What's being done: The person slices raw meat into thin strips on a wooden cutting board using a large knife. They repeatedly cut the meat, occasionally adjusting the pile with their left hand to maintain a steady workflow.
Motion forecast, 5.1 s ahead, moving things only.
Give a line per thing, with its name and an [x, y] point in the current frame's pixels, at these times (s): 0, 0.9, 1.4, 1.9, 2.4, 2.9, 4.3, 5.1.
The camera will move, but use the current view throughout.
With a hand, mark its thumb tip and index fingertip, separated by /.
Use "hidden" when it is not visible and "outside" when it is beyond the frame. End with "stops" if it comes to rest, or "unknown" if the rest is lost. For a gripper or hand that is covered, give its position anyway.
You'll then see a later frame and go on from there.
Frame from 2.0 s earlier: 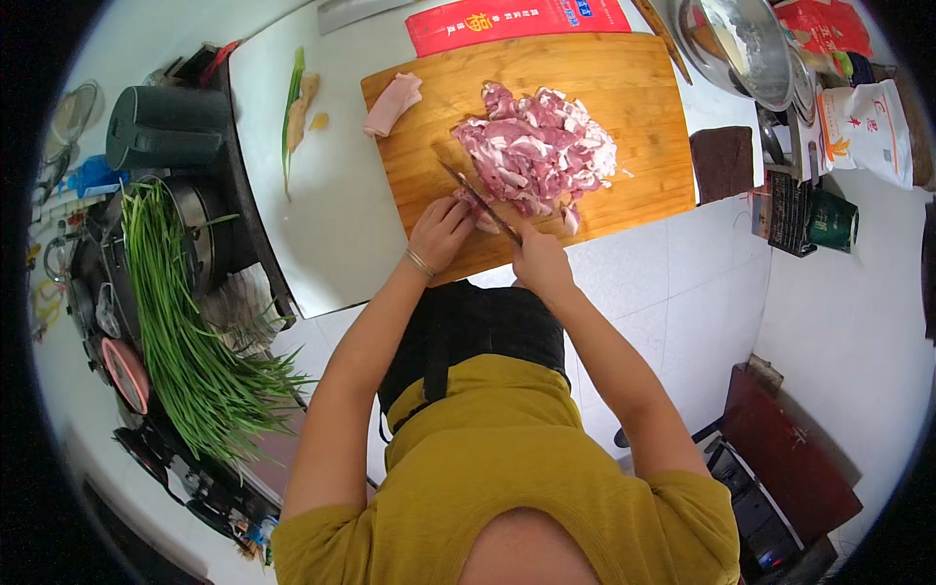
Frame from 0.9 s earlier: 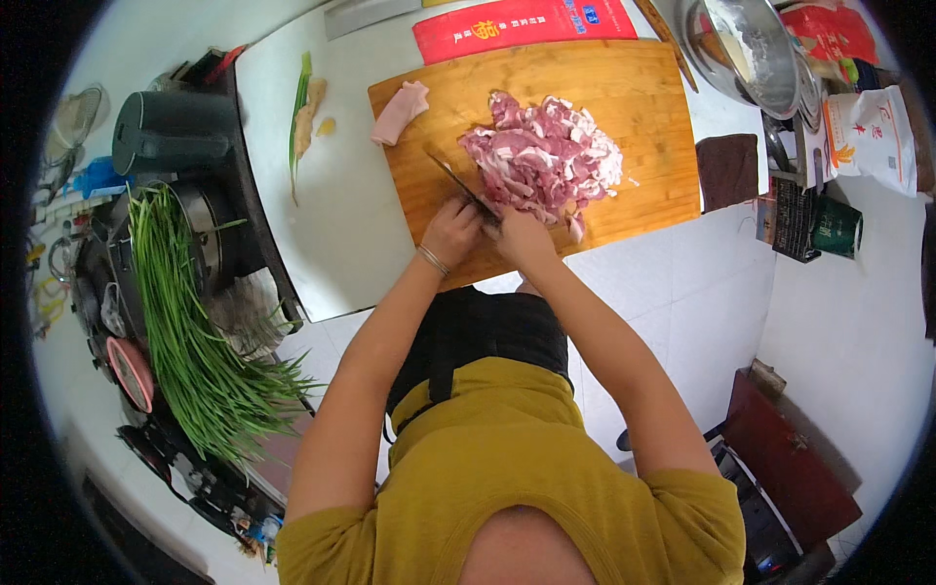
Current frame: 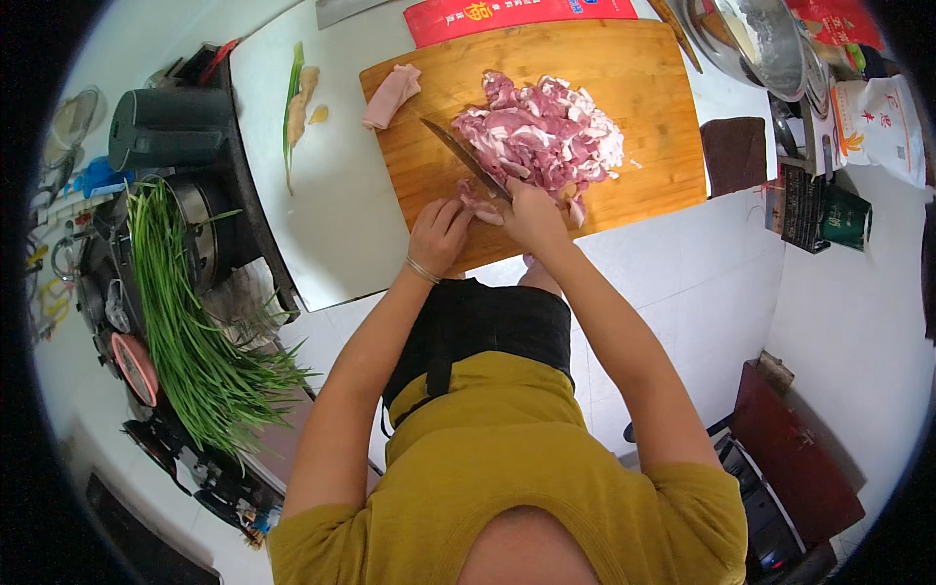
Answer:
black-handled cleaver: [467, 158] [471, 189] [491, 200] [473, 154] [491, 169] [475, 188] [493, 189] [471, 191]
right hand: [507, 204]/[510, 193] [517, 223]/[519, 214] [534, 239]/[536, 230] [510, 196]/[519, 187] [530, 212]/[534, 204] [525, 227]/[525, 218] [536, 230]/[536, 221] [515, 232]/[516, 223]

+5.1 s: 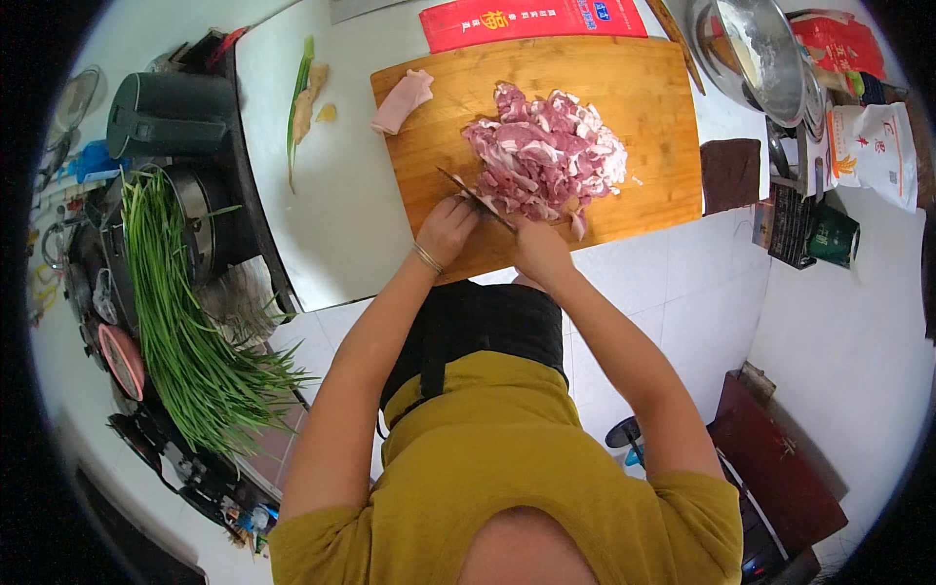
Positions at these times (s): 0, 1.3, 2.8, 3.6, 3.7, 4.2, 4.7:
black-handled cleaver: [477, 199] [469, 201] [453, 151] [467, 202] [469, 202] [470, 207] [483, 215]
right hand: [518, 242]/[518, 233] [512, 243]/[515, 233] [491, 193]/[498, 186] [511, 246]/[512, 240] [513, 247]/[512, 240] [510, 249]/[510, 237] [525, 264]/[524, 252]

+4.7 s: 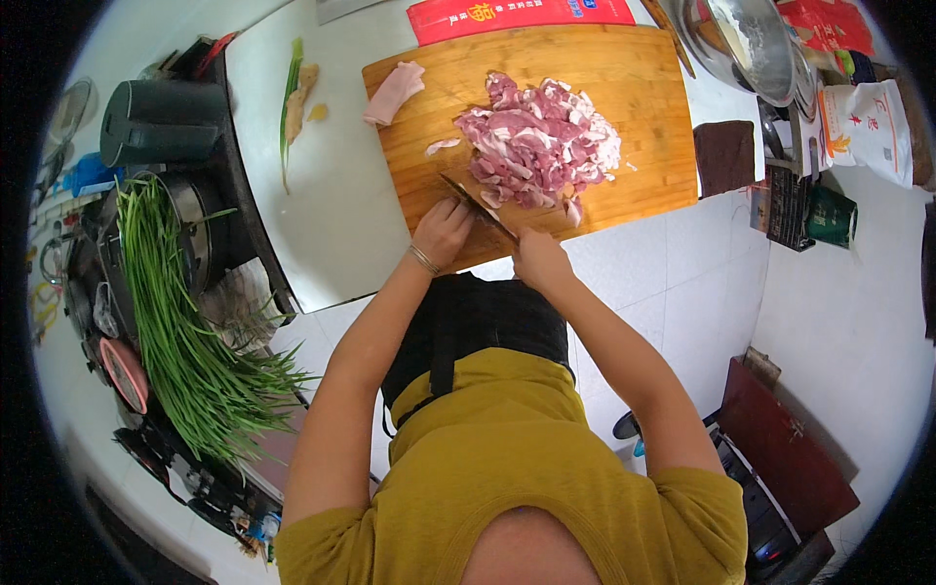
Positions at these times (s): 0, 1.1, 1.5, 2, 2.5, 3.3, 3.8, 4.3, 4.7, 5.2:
black-handled cleaver: [480, 206] [504, 158] [533, 147] [551, 173] [632, 169] [672, 217] [548, 215] [586, 191] [619, 157] [558, 202]
pile of sliced raw meat: [538, 140] [549, 138] [580, 137] [575, 141] [542, 146] [539, 140] [545, 139] [551, 130] [570, 109] [571, 112]
left hand: [466, 227]/[472, 211] [470, 165]/[471, 153] [502, 124]/[528, 117] [491, 107]/[517, 112] [493, 138]/[490, 123] [560, 210]/[571, 199] [483, 185]/[453, 134] [526, 177]/[479, 125] [571, 152]/[523, 120] [440, 153]/[421, 134]
right hand: [524, 253]/[523, 241] [542, 206]/[549, 196] [538, 207]/[554, 210] [561, 228]/[572, 226] [619, 217]/[632, 224] [654, 259]/[660, 271] [584, 243]/[587, 239] [629, 213]/[629, 204] [665, 177]/[664, 173] [602, 235]/[600, 227]

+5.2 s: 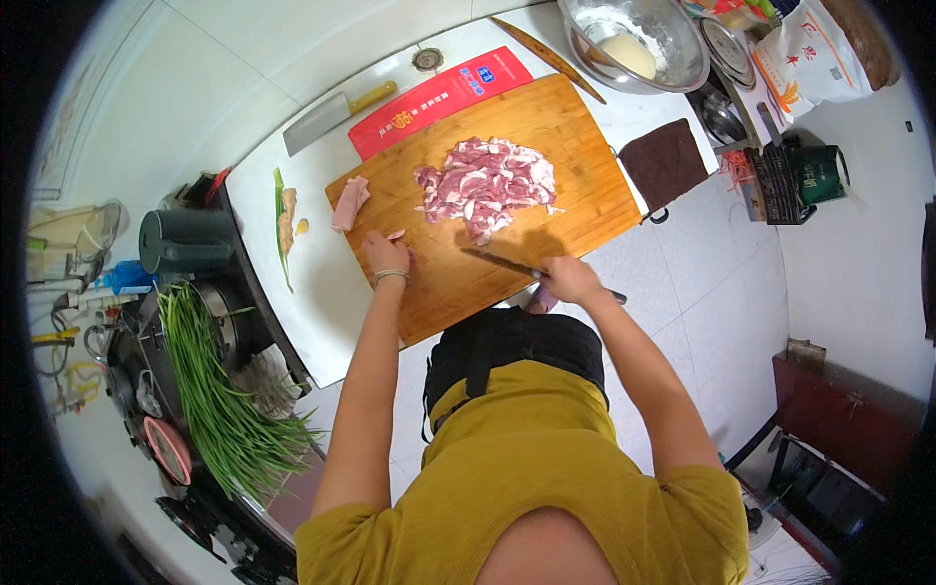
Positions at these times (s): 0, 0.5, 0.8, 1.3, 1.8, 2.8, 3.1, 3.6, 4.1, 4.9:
black-handled cleaver: [502, 262] [528, 250] [512, 255] [508, 253] [493, 253] [476, 260] [459, 234] [443, 246] [462, 223] [491, 246]
thin fatty strip of meat: [395, 235] [435, 244] [457, 250] [480, 257] [467, 256] [462, 264] [466, 262] [465, 267] hidden hidden
small pink piece of meat: hidden hidden [462, 264] [447, 262] [417, 270] [417, 270] [417, 270] [417, 270] [417, 270] [438, 264]
left hand: [399, 245]/[381, 232] [436, 254]/[434, 235] [458, 260]/[460, 240] [446, 263]/[445, 247] [474, 269]/[465, 263] [465, 279]/[466, 272] [462, 280]/[468, 263] [464, 281]/[467, 270] [470, 264]/[471, 253] [441, 256]/[439, 241]
right hand: [548, 280]/[547, 274] [556, 282]/[561, 279] [544, 291]/[551, 286] [539, 291]/[547, 285] [527, 292]/[534, 289] [517, 284]/[517, 275] [499, 263]/[505, 260] [487, 278]/[488, 271] [495, 255]/[498, 247] [518, 283]/[524, 276]

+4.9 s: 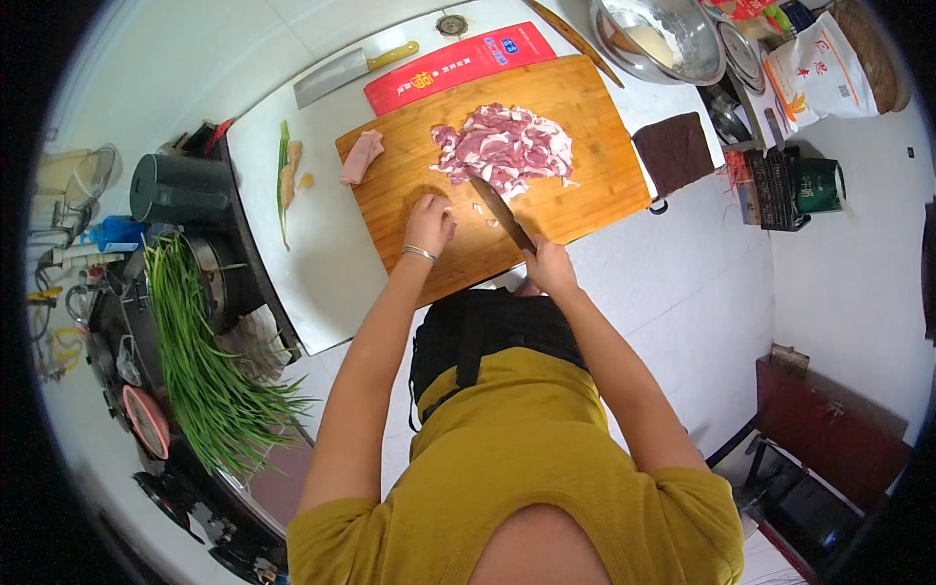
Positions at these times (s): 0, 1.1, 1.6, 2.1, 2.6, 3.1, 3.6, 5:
black-handled cleaver: [502, 214] [442, 217] [493, 203] [478, 216] [469, 221] [478, 228] [492, 212] [457, 217]
small pink piece of meat: [448, 227] [426, 225] [426, 229] [444, 231] [463, 224] [468, 221] [476, 231] [477, 235]
left hand: [449, 220]/[448, 204] [449, 247]/[451, 239] [472, 241]/[475, 234] [437, 237]/[438, 227] [457, 241]/[462, 229] [461, 240]/[470, 228] [469, 246]/[478, 234] [469, 251]/[477, 239]
right hand: [526, 252]/[532, 246] [482, 257]/[486, 251] [526, 240]/[531, 237] [510, 254]/[514, 248] [511, 257]/[513, 254] [518, 261]/[521, 253] [520, 245]/[523, 240] [497, 253]/[499, 247]

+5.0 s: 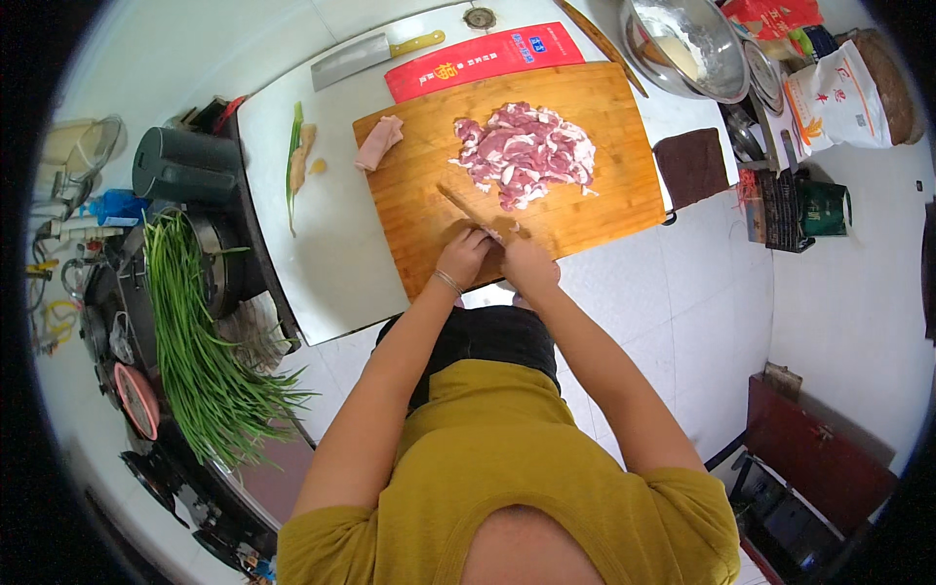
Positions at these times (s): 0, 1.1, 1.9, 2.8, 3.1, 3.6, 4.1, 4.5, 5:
black-handled cleaver: [472, 215] [461, 208] [474, 225] [509, 199] [488, 216] [476, 211] [476, 208] [486, 209] [479, 214]
small pink piece of meat: [493, 235] [487, 235] [480, 239] [486, 220] [485, 223] [481, 222] stops
left hand: [483, 251]/[492, 239] [479, 250]/[486, 239] [477, 254]/[483, 242] [487, 235]/[490, 225] [483, 236]/[487, 229] [481, 240]/[488, 231] [483, 239]/[486, 229] [473, 233]/[479, 225] [474, 236]/[479, 228]
right hand: [511, 255]/[512, 248] [499, 251]/[501, 246] [512, 266]/[513, 261] [537, 240]/[539, 233] [526, 258]/[529, 255] [517, 255]/[517, 244] [519, 247]/[518, 240] [525, 254]/[527, 248] [517, 260]/[518, 251]

